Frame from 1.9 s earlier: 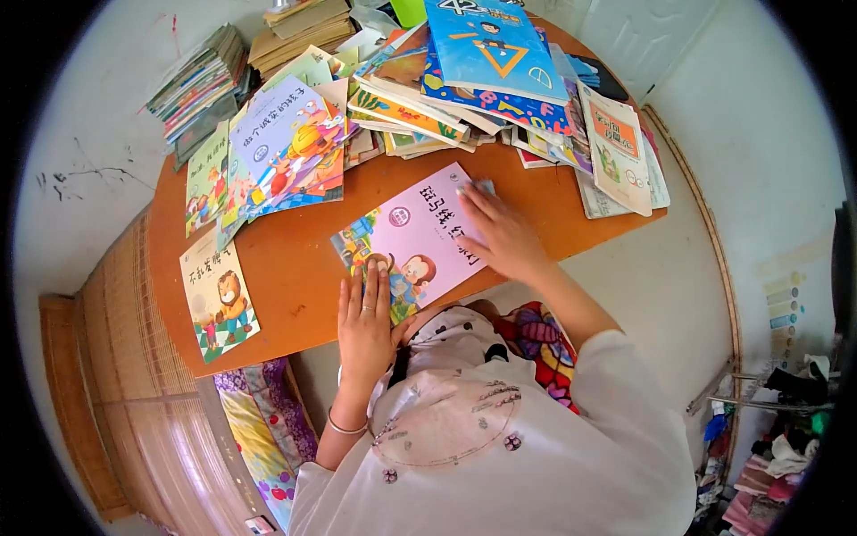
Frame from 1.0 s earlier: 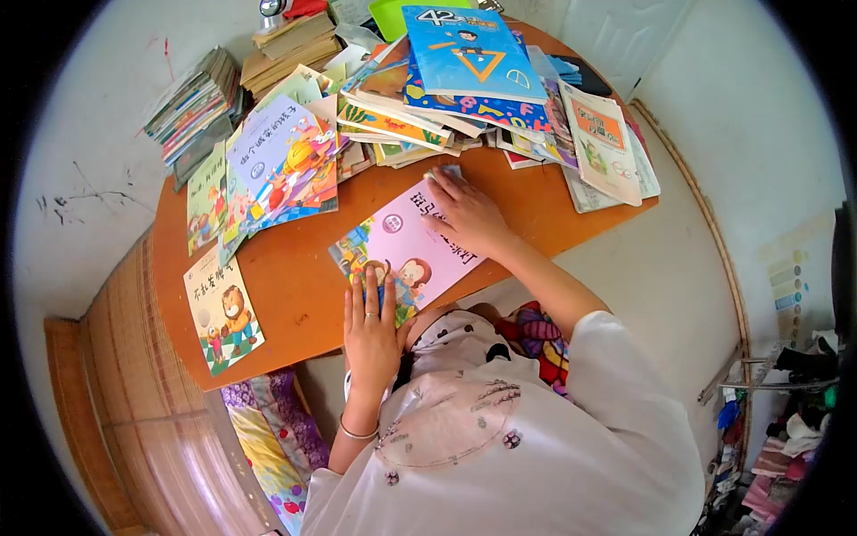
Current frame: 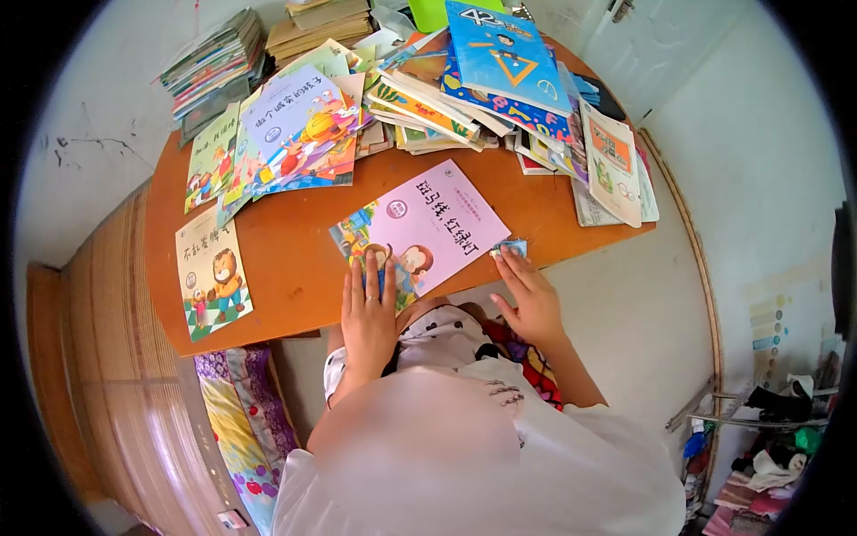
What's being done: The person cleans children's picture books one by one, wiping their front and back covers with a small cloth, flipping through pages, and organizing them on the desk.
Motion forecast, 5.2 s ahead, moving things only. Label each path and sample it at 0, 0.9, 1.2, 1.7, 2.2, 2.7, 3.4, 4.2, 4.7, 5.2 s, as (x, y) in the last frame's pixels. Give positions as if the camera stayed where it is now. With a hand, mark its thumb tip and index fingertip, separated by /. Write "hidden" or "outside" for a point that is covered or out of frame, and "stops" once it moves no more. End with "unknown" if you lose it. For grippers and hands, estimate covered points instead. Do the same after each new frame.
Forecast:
pink picture book: (419, 233) (417, 231) (409, 237) (407, 228) (418, 246) (410, 243) (401, 236) (404, 233) (408, 231) (402, 240)
small blue cloth: (512, 249) (392, 278) (457, 177) (380, 279) (529, 217) (530, 224) (497, 215) (382, 256) (351, 226) (439, 159)
left hand: (411, 303)/(388, 261) (394, 309)/(367, 266) (396, 311)/(370, 267) (371, 311)/(336, 260) (371, 316)/(368, 304) (339, 266)/(316, 247) (399, 317)/(357, 273) (393, 314)/(356, 270) stops
right hand: (495, 294)/(502, 256) (407, 321)/(388, 299) (442, 208)/(447, 176) (384, 343)/(368, 318) (528, 231)/(532, 212) (539, 225)/(542, 206) (463, 253)/(481, 218) (379, 325)/(376, 269) (347, 291)/(338, 240) (425, 202)/(433, 160)

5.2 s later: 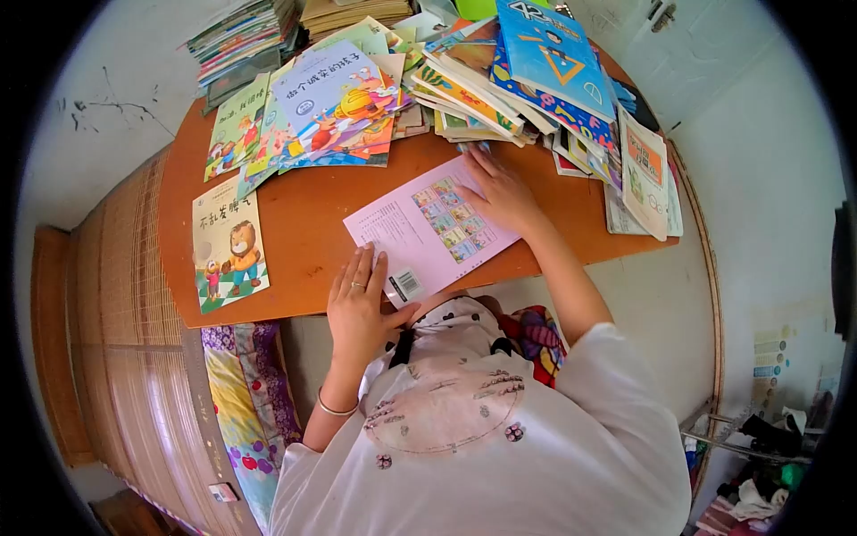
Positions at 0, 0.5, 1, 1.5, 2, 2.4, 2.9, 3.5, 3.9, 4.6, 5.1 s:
pink picture book: (433, 228) (431, 222) (436, 220) (435, 224) (437, 216) stops
small blue cloth: (475, 149) (503, 196) (355, 201) (407, 280) (402, 274) (484, 212) (464, 182) (389, 189) (408, 194) (442, 203) (497, 196)
left hand: (410, 303)/(380, 257) (410, 298)/(385, 250) (410, 297)/(360, 240) (403, 304)/(371, 240) (400, 294)/(371, 234) (416, 289)/(375, 232) stops
right hand: (458, 191)/(469, 149) (476, 248)/(491, 198) (351, 249)/(341, 208) (430, 337)/(402, 303) (413, 322)/(400, 295) (464, 249)/(467, 221) (431, 231)/(447, 191) (365, 242)/(373, 194) (440, 180)/(464, 140) (415, 268)/(430, 220) (454, 244)/(476, 206)

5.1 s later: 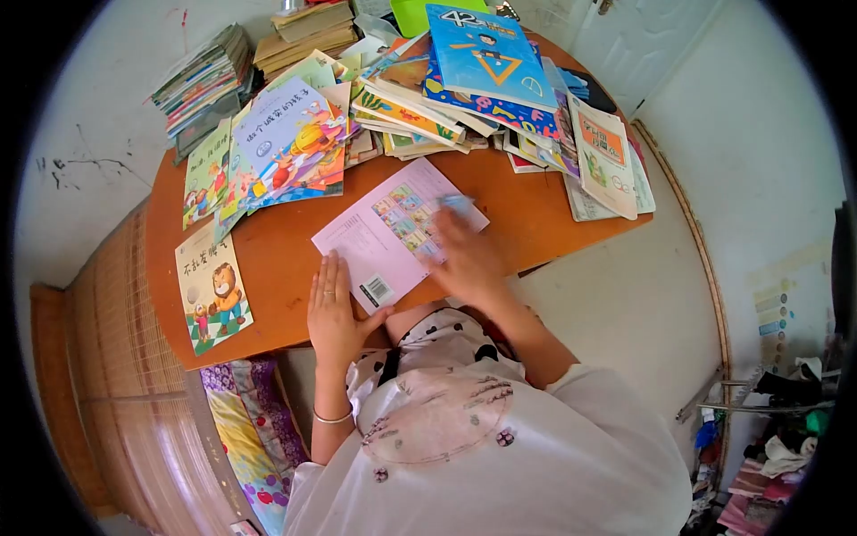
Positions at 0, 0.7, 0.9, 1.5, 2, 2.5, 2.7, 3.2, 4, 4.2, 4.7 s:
small blue cloth: (454, 205) (459, 208) (383, 281) (403, 266) (482, 212) (364, 293) (432, 260) (430, 163) (325, 215) (312, 227) (361, 299)
left hand: (385, 304)/(342, 258) (387, 303)/(341, 258) (392, 308)/(361, 258) (391, 310)/(360, 261) (396, 307)/(357, 250) (386, 300)/(356, 257) (387, 298)/(357, 259) (387, 298)/(357, 258) (379, 301)/(353, 256) (378, 307)/(339, 253) (377, 323)/(346, 257)
right hand: (419, 258)/(436, 218) (423, 265)/(448, 216) (381, 351)/(380, 295) (398, 320)/(399, 287) (488, 240)/(478, 220) (389, 324)/(373, 324) (463, 281)/(440, 276) (447, 188)/(425, 172) (349, 230)/(324, 224) (335, 244)/(311, 239) (385, 327)/(367, 321)

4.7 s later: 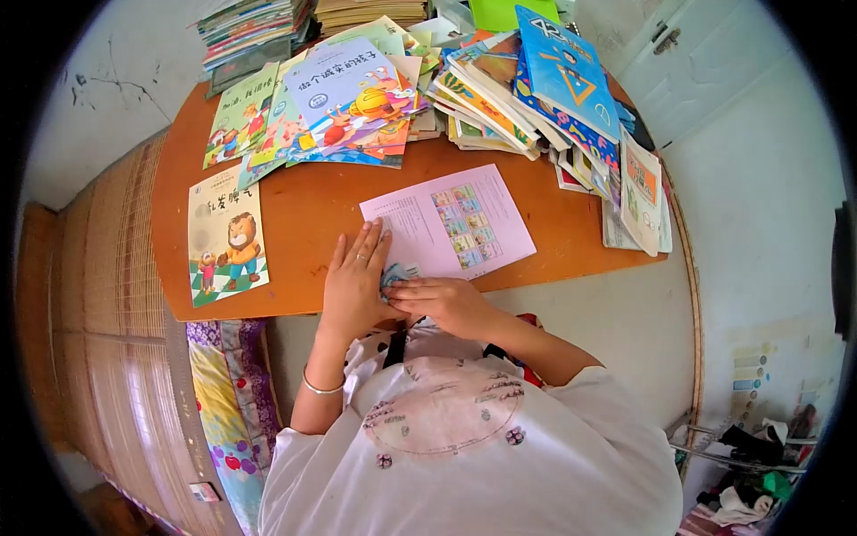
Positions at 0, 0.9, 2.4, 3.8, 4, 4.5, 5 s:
pink picture book: (449, 228) (447, 224) (448, 223) (424, 242) (434, 232) (427, 235) (421, 237)
small blue cloth: (395, 279) (474, 229) (415, 269) (508, 218) (426, 254) (453, 200) (460, 162)
left hand: (405, 306)/(389, 233) (414, 302)/(390, 228) (415, 301)/(387, 233) (389, 297)/(359, 243) (410, 311)/(373, 250) unknown
right hand: (415, 312)/(397, 302) (485, 255)/(472, 237) (426, 308)/(414, 288) (499, 255)/(499, 229) (427, 303)/(423, 275) (437, 249)/(442, 216) (446, 194)/(456, 166)

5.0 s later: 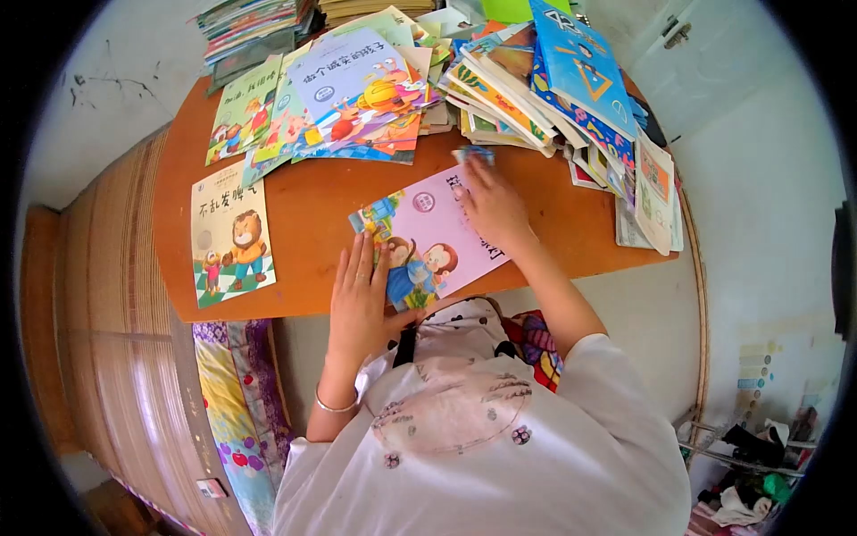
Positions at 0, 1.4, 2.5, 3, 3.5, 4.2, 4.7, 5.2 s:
pink picture book: (433, 236) (436, 225) (430, 219) (426, 220) (428, 221) (430, 224) (318, 157) (323, 86)
small blue cloth: (473, 157) (395, 284) (488, 219) (486, 169) (507, 216) (537, 240) (533, 220) (542, 210)
left hand: (420, 310)/(383, 244) (400, 296)/(369, 232) (412, 293)/(371, 233) (412, 291)/(372, 233) (412, 293)/(372, 235) (415, 300)/(385, 238) (231, 277)/(217, 272) (336, 199)/(307, 161)
right hand: (458, 190)/(468, 161) (399, 329)/(392, 303) (471, 259)/(475, 239) (452, 209)/(472, 169) (479, 255)/(496, 218) (514, 286)/(525, 248) (530, 239)/(530, 225) (531, 235)/(542, 208)

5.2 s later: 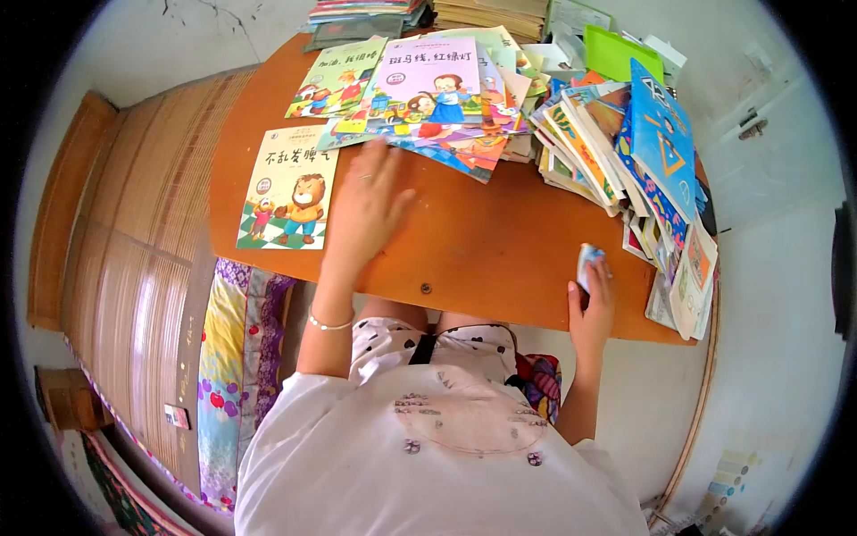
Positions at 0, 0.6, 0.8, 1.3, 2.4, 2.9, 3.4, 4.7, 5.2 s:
small blue cloth: (589, 263) (326, 320) (522, 208) (459, 272) (555, 235) (561, 214) (429, 208) (515, 268) (554, 258)
yellow picture book with lion cover: (291, 188) (276, 204) (255, 216) (328, 288) (467, 252) (464, 250) (459, 254) (514, 240) (524, 242)
left hand: (409, 192)/(393, 147) (261, 241)/(224, 225) (237, 256)/(214, 251) (260, 307)/(257, 273) (448, 316)/(431, 237) (447, 312)/(425, 246) (436, 308)/(414, 240) (456, 314)/(434, 234) (457, 298)/(433, 235)
right hand: (572, 283)/(589, 261) (358, 332)/(333, 317) (531, 226)/(529, 199) (482, 260)/(470, 249) (507, 257)/(539, 222) (512, 226)/(548, 200) (396, 253)/(401, 209) (461, 305)/(482, 263) (513, 282)/(533, 252)

